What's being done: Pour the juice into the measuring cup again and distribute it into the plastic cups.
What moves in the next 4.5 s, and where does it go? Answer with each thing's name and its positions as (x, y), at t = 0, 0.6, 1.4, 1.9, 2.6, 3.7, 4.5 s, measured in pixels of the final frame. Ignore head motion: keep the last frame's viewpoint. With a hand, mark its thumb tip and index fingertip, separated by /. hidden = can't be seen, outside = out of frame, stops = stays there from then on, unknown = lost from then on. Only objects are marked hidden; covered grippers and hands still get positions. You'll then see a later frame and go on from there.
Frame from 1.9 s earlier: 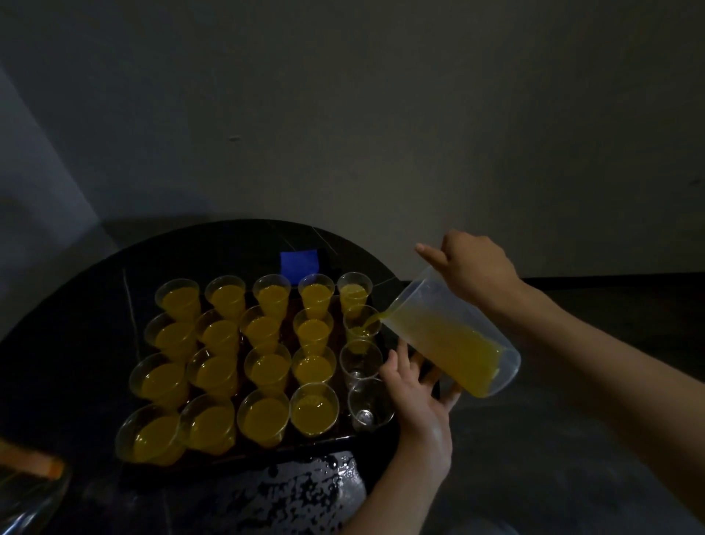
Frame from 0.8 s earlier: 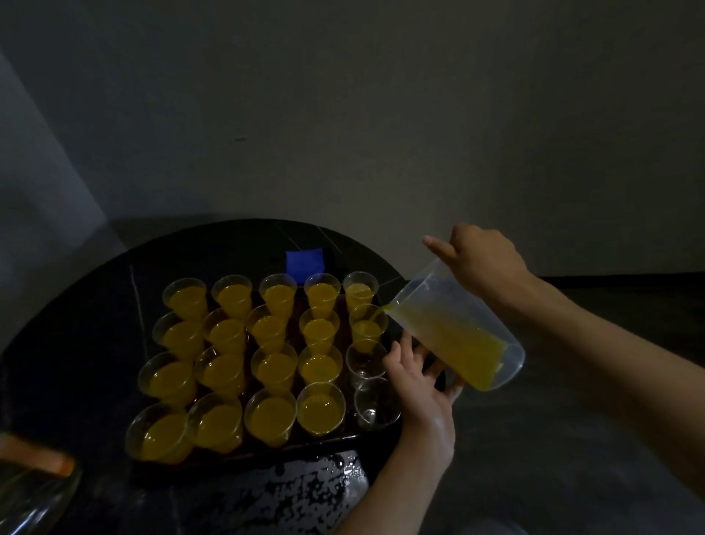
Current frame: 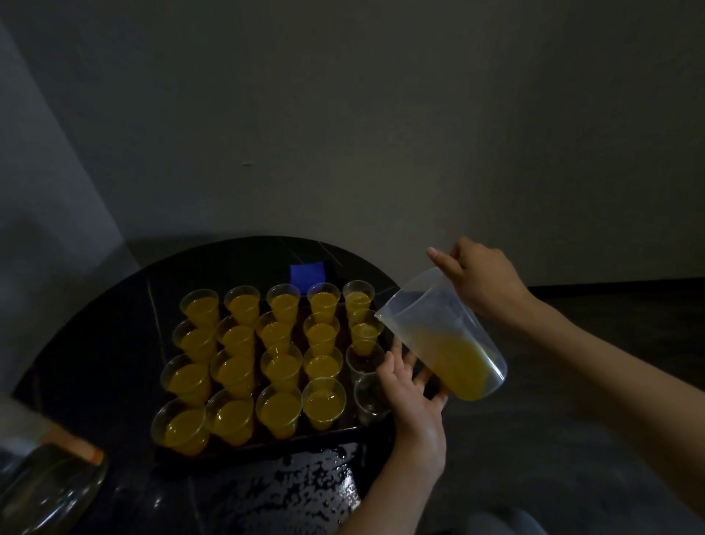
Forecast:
clear plastic measuring cup: (444, 335) (451, 363) stops
left hand: (385, 348)/(404, 329) (390, 379)/(408, 356) (388, 385)/(409, 361) (390, 382)/(410, 359) (386, 386)/(411, 362) (390, 383)/(417, 360) (394, 385)/(412, 358)
right hand: (431, 248)/(452, 267) (425, 274)/(445, 289) (407, 282)/(433, 293) (403, 281)/(432, 291) (403, 281)/(433, 290) (403, 281)/(434, 290) (407, 278)/(437, 290)

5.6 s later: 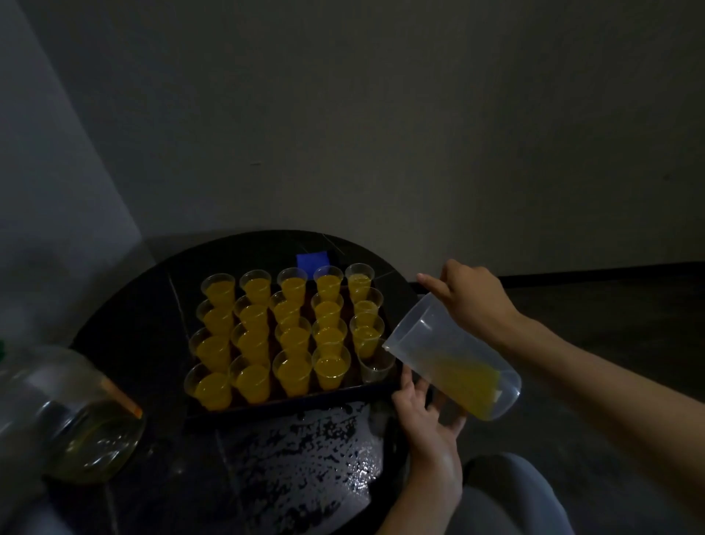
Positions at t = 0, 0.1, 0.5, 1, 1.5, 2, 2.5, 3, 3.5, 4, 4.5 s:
clear plastic measuring cup: (454, 360) (454, 362) (452, 366) (453, 367) (452, 363) (451, 362) (449, 355) (448, 350) (446, 348) (443, 347) (440, 345)
left hand: (402, 379)/(413, 357) (400, 379)/(412, 359) (397, 383)/(414, 363) (396, 384)/(419, 363) (398, 385)/(419, 363) (398, 383)/(421, 363) (397, 377)/(424, 355) (400, 372)/(424, 350) (400, 369)/(426, 348) (396, 363)/(425, 344) (390, 360)/(419, 343)
right hand: (419, 274)/(440, 287) (418, 277)/(440, 289) (410, 283)/(435, 291) (399, 286)/(428, 290) (394, 283)/(424, 286) (392, 283)/(423, 286) (390, 277)/(421, 280) (388, 271)/(420, 274) (383, 274)/(416, 283) (379, 274)/(411, 282) (377, 268)/(410, 277)

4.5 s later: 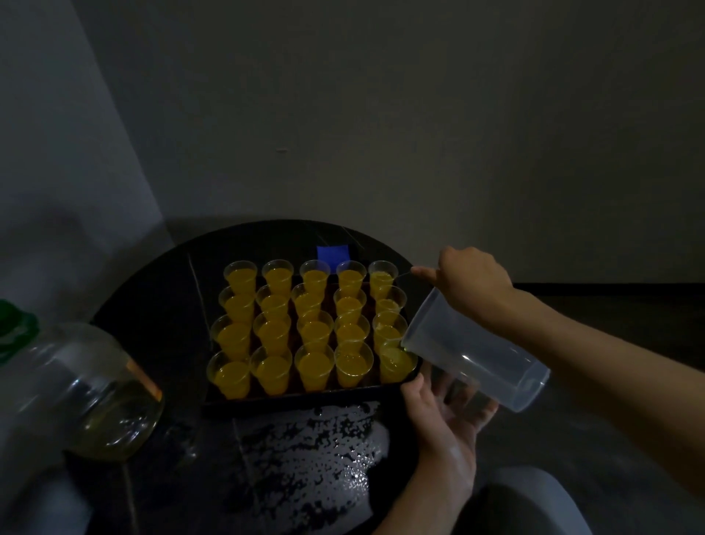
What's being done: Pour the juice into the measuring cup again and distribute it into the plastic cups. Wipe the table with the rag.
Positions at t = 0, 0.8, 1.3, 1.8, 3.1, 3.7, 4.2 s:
clear plastic measuring cup: (476, 351) (398, 288) (241, 248) (136, 247) (122, 286) (121, 298) (116, 298)
left hand: (424, 362)/(453, 347) (340, 321)/(357, 291) (212, 288)/(222, 256) (126, 286)/(112, 261) (123, 311)/(101, 317) (131, 322)/(111, 330) (148, 318)/(107, 342)
right hand: (413, 267)/(446, 278) (421, 201)/(425, 212) (309, 168)/(309, 195) (225, 193)/(225, 190) (187, 249)/(184, 244) (180, 263)/(178, 260) (174, 267)/(187, 255)

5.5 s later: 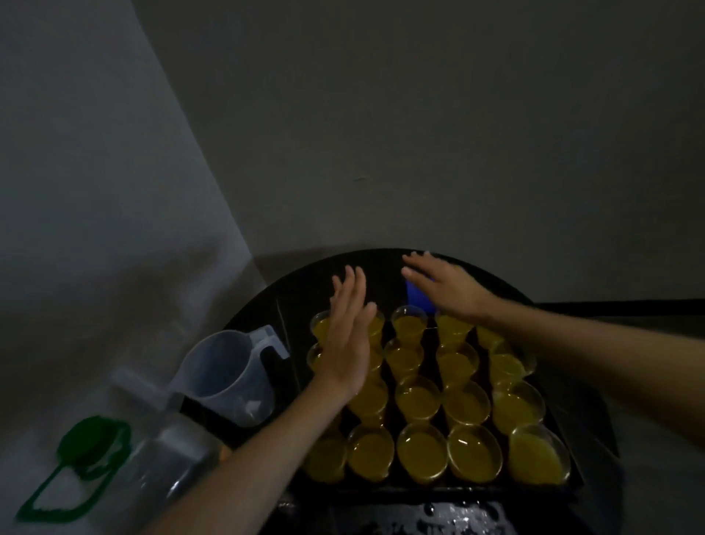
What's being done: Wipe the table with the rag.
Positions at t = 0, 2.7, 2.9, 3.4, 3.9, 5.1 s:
blue rag: (420, 296) (448, 292) (455, 289) (455, 278) (462, 223) outside
left hand: (376, 292)/(360, 262) (420, 302)/(444, 299) (435, 302)/(452, 295) (440, 283)/(451, 280) (435, 212)/(443, 211) outside
right hand: (404, 272)/(404, 253) (486, 310)/(458, 309) (482, 309)/(457, 297) (471, 265)/(460, 263) (466, 180)/(456, 193) (227, 530)/outside

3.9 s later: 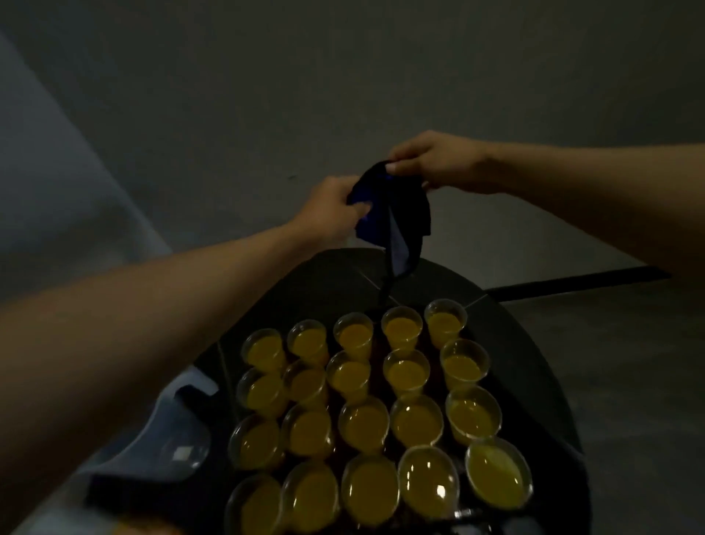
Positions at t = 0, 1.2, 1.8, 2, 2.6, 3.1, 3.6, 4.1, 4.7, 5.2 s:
blue rag: (392, 216) outside outside outside outside outside outside outside outside outside
left hand: (361, 207)/(370, 205) outside outside outside outside outside outside outside outside outside
right hand: (389, 166)/(381, 183) outside outside outside outside outside outside outside outside outside

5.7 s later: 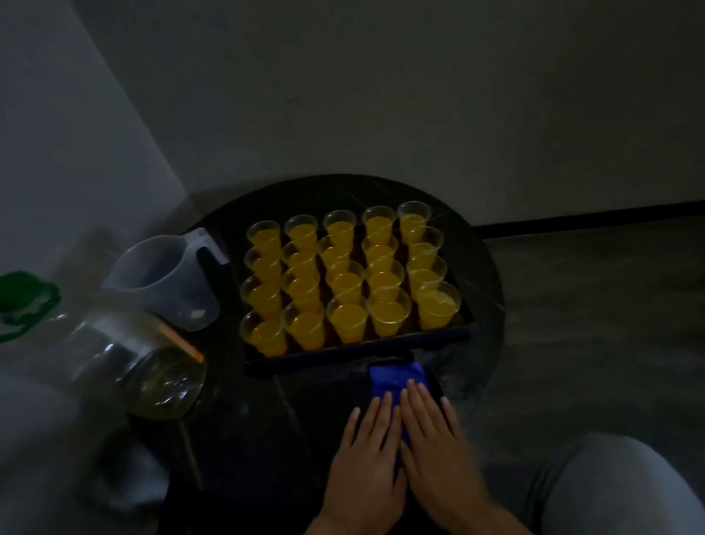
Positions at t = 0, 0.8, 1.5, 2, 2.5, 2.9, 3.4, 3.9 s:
blue rag: (400, 408) (493, 319) (471, 265) (457, 240) (480, 274) (485, 277) (523, 240) (364, 236)
left hand: (403, 488)/(393, 430) (499, 350)/(488, 319) (479, 303)/(462, 254) (453, 271)/(447, 234) (478, 300)/(476, 267) (502, 313)/(485, 274) (515, 207)/(526, 222) (321, 147)/(330, 181)
right hand: (403, 438)/(406, 404) (500, 330)/(494, 300) (464, 292)/(464, 242) (445, 258)/(452, 221) (473, 279)/(473, 252) (495, 273)/(498, 284) (511, 201)/(508, 207) (321, 160)/(314, 183)

